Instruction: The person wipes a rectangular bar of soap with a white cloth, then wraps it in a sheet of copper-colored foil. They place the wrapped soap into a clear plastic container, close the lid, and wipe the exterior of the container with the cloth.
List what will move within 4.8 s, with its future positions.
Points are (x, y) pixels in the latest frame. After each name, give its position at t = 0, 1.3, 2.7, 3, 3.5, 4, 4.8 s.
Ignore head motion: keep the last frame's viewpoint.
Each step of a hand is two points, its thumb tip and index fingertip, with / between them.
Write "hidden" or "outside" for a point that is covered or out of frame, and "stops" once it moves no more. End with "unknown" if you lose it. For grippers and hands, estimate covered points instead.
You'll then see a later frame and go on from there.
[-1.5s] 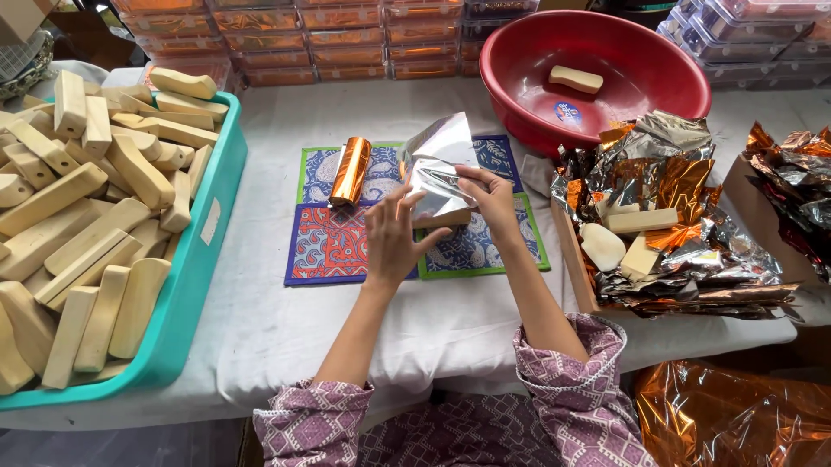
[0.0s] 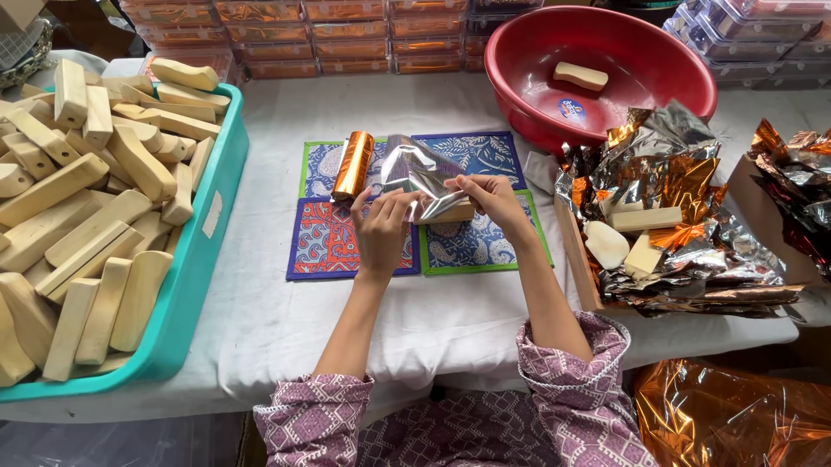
copper and silver foil sheet: (421, 178) (436, 186) (434, 180) stops
pale rectangular bar: (449, 213) (489, 144) (443, 213) (442, 215) (444, 212) stops
left hand: (414, 204)/(417, 192) (441, 235)/(441, 228) (428, 224)/(420, 199) (429, 231)/(421, 196) (430, 235)/(422, 199) (436, 247)/(430, 236) (437, 231)/(425, 222)
right hand: (459, 179)/(449, 186) (486, 164)/(506, 140) (449, 218)/(452, 205) (448, 215)/(450, 202) (453, 234)/(448, 198) (453, 233)/(448, 197) (453, 247)/(445, 192)

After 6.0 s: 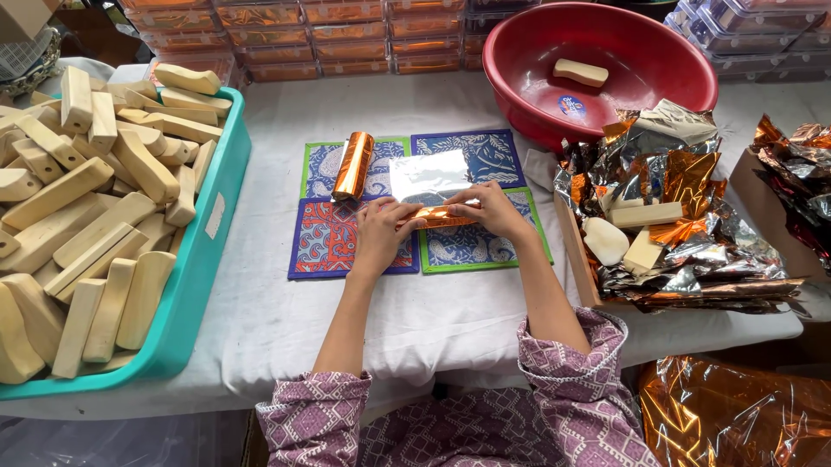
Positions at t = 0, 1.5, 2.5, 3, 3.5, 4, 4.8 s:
copper and silver foil sheet: (432, 187) (431, 193) (434, 203) (434, 206) (435, 204) stops
left hand: (425, 223)/(420, 206) (426, 222)/(423, 209) (427, 239)/(425, 202) stops
right hand: (449, 213)/(446, 203) (447, 222)/(444, 201) (444, 217)/(448, 205) (450, 212)/(452, 207) (460, 192)/(466, 173) (462, 189)/(468, 174) (454, 209)/(463, 164)

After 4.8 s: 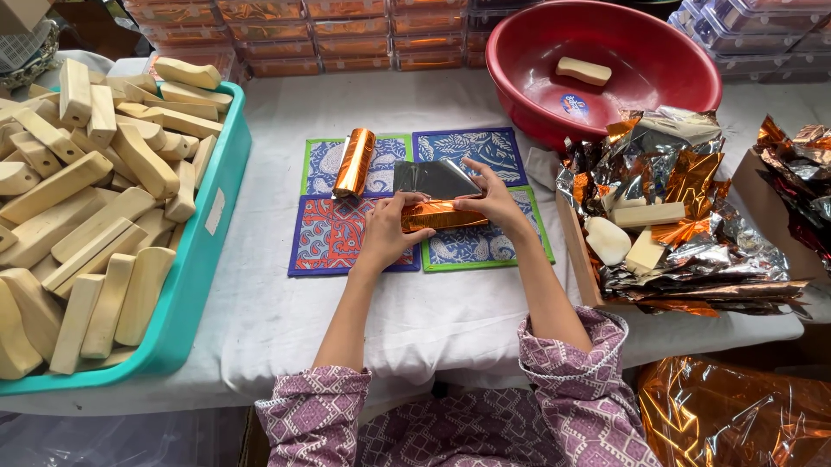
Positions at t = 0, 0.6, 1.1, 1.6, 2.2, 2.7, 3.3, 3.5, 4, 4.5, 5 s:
copper and silver foil sheet: (439, 197) (437, 198) (436, 208) (440, 209) (443, 212) (438, 207) (435, 210) (435, 212) stops
left hand: (434, 236)/(419, 200) (425, 211)/(382, 168) (423, 213)/(413, 189) (433, 228)/(419, 198) (428, 235)/(425, 208) (424, 218)/(421, 207) (430, 222)/(420, 201) (426, 220)/(420, 206) (425, 215)/(419, 211) (421, 210)/(417, 208) (434, 239)/(423, 198)
right hand: (455, 206)/(464, 161) (453, 210)/(451, 176) (453, 211)/(444, 183) (453, 211)/(450, 201) (453, 211)/(446, 197) (448, 221)/(441, 193) (447, 210)/(447, 205) stops

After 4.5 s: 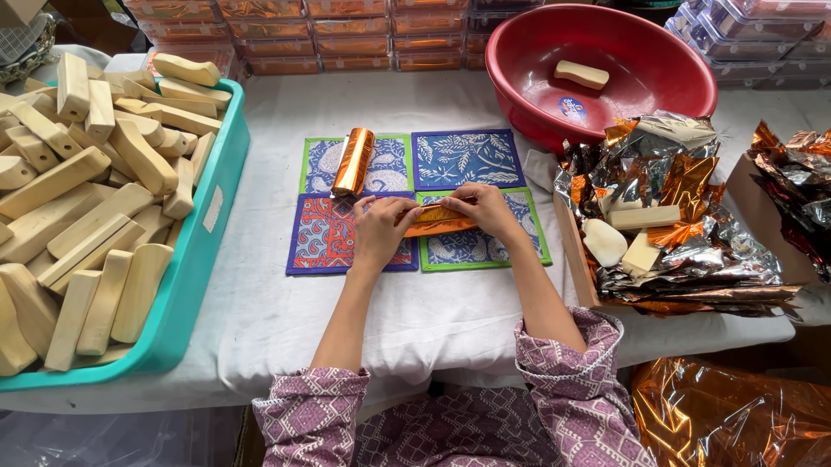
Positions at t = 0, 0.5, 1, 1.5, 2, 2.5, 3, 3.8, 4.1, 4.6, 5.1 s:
left hand: (421, 210)/(417, 208) (434, 239)/(423, 198) (434, 238)/(421, 204) (430, 234)/(417, 203) (429, 234)/(416, 204) (430, 234)/(417, 203) (429, 234)/(416, 203) (421, 229)/(414, 198) stops
right hand: (444, 203)/(445, 203) (444, 203)/(447, 202) (442, 206)/(445, 202) (440, 232)/(437, 199) (440, 233)/(439, 200) (439, 233)/(440, 199) (439, 233)/(438, 198) (445, 219)/(436, 190) stops

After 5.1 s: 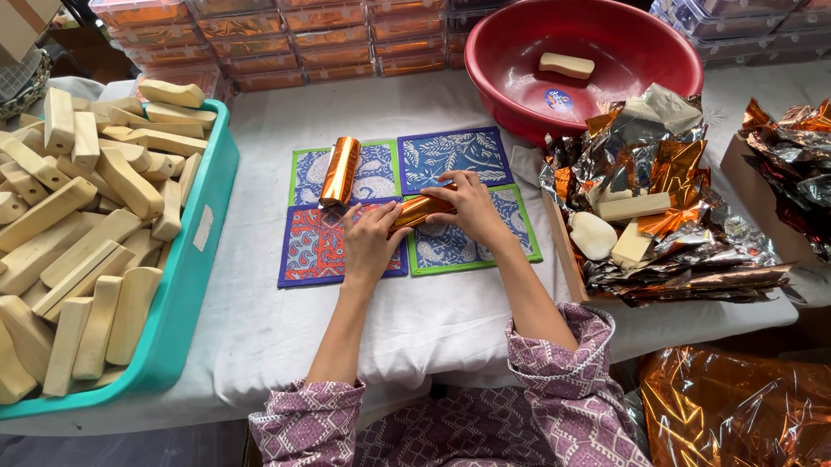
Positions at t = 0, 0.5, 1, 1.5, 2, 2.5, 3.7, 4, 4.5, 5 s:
copper and silver foil sheet: (419, 208) (420, 207) (418, 196) (386, 157) (379, 156) (368, 163) (360, 172) stops
white cloth: (526, 163) (526, 163) (526, 163) (526, 163) (526, 163) (526, 163) (466, 171) (431, 194) (453, 199) (439, 218)
left hand: (411, 232)/(399, 207) (411, 231)/(399, 206) (405, 221)/(390, 200) (383, 175)/(364, 184) (373, 168)/(356, 171) (357, 171)/(343, 178) (413, 200)/(400, 182) (405, 196)/(386, 180) (421, 208)/(416, 203) (412, 213)/(385, 194)
right hand: (428, 222)/(423, 192) (428, 221)/(424, 192) (428, 212)/(432, 170) (427, 210)/(429, 173) (427, 212)/(429, 175) (427, 212)/(428, 177) (477, 164)/(478, 152) (463, 175)/(460, 157) (470, 177)/(474, 145) (460, 188)/(467, 165)

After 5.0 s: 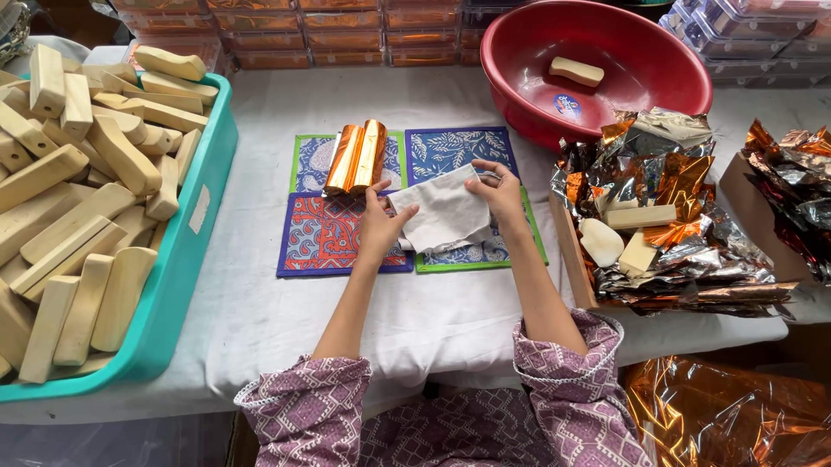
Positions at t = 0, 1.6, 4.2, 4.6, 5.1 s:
white cloth: (441, 211) (416, 209) (395, 203) (361, 196) (372, 192)
clear plastic container: hidden hidden hidden (497, 145) (436, 213)
left hand: (415, 204)/(388, 184) (406, 194)/(396, 188) (383, 188)/(370, 184) (339, 186)/(330, 186) (351, 179)/(344, 172)
right hand: (465, 183)/(473, 160) (602, 210)/(664, 192) outside (518, 191)/(505, 165) (446, 184)/(464, 153)

